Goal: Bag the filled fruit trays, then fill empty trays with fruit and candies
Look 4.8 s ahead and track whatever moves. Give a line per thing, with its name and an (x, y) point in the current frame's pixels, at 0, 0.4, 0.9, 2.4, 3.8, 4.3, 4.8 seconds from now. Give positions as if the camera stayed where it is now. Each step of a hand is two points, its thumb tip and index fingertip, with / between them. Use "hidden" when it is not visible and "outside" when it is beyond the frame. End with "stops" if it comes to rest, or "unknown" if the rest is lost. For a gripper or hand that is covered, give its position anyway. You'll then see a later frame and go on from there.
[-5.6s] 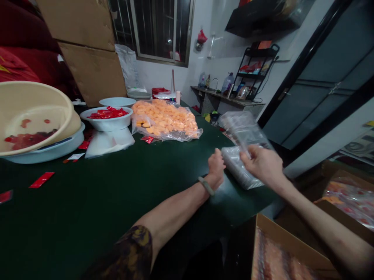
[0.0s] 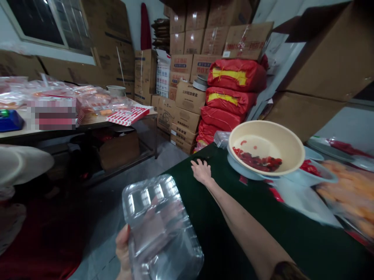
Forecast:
stack of clear plastic trays: (168, 227) (172, 217) (204, 238) (166, 213) (195, 239) (103, 225) (124, 230)
clear plastic compartment tray: hidden hidden hidden (211, 178) (224, 181) stops
right hand: (192, 166)/(190, 160) (202, 156)/(200, 160) (195, 252)/(207, 252) (222, 182)/(221, 183) (185, 271)/outside (204, 212)/(212, 220) unknown

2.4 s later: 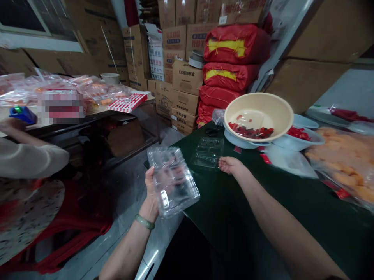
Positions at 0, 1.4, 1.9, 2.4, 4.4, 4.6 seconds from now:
stack of clear plastic trays: (173, 180) (195, 200) (125, 190) (140, 195) (223, 212) (222, 210)
clear plastic compartment tray: (209, 152) (216, 147) stops
left hand: (155, 167)/(175, 158) (186, 183)/(196, 191) (92, 186)/(123, 163) (110, 186)/(140, 165) (213, 188)/(229, 216) (209, 187)/(220, 187)
right hand: (219, 153)/(218, 155) (186, 197)/(195, 205) (202, 173)/(208, 178) unknown

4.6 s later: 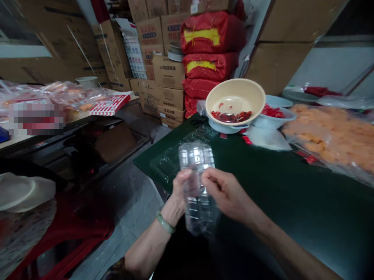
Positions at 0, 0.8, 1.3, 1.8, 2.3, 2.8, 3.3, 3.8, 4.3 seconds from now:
stack of clear plastic trays: (199, 187) (196, 191) (194, 204) (132, 195) (146, 197) (218, 220) (252, 214) (256, 226) (229, 215)
clear plastic compartment tray: hidden hidden hidden (196, 204) (195, 184) stops
left hand: (188, 170)/(199, 169) (188, 175)/(200, 167) (188, 186)/(202, 197) (106, 189)/(138, 164) (122, 188)/(152, 167) (208, 203)/(230, 189) (239, 184)/(264, 212) (244, 197)/(253, 195) (216, 185)/(237, 180)
right hand: (206, 181)/(213, 190) (219, 161)/(225, 166) (183, 201)/(194, 209) (218, 196)/(225, 206) (224, 189)/(225, 190) (201, 226)/(216, 238) (246, 207)/(257, 222) (265, 219)/(266, 231) (271, 161)/(269, 164)

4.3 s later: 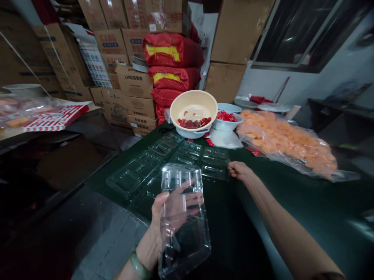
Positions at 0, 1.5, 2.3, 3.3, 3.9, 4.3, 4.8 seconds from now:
stack of clear plastic trays: (183, 219) (138, 198) (215, 228) (240, 221) (235, 226) hidden hidden
clear plastic compartment tray: (215, 163) (209, 158) stops
clear plastic compartment tray: hidden (213, 225) (306, 221) (242, 166) stops
clear plastic compartment tray: hidden hidden hidden hidden hidden (263, 251) (253, 245)
clear plastic compartment tray: hidden hidden hidden hidden hidden (203, 213) (201, 203)
left hand: (169, 193)/(194, 182) (122, 188)/(155, 162) (218, 198)/(229, 187) unknown
right hand: (227, 159)/(226, 162) (236, 217)/(244, 228) (329, 215)/(332, 222) (234, 211)/(245, 214) (250, 233)/(258, 250) (288, 245)/(297, 257) (287, 246)/(288, 237)

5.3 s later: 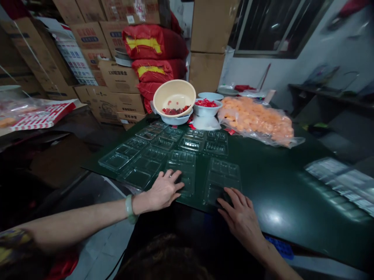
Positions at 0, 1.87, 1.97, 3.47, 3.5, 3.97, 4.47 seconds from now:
clear plastic compartment tray: (223, 184) (211, 173) stops
thin stack of clear plastic trays: hidden outside outside (235, 172) (234, 170) (191, 152) (214, 152)
clear plastic compartment tray: hidden hidden hidden hidden hidden (250, 152) (245, 143)
right hand: (223, 206)/(219, 200) outside outside (231, 163)/(236, 173) (232, 162)/(237, 173) (266, 148)/(272, 155) (255, 130)/(253, 139)

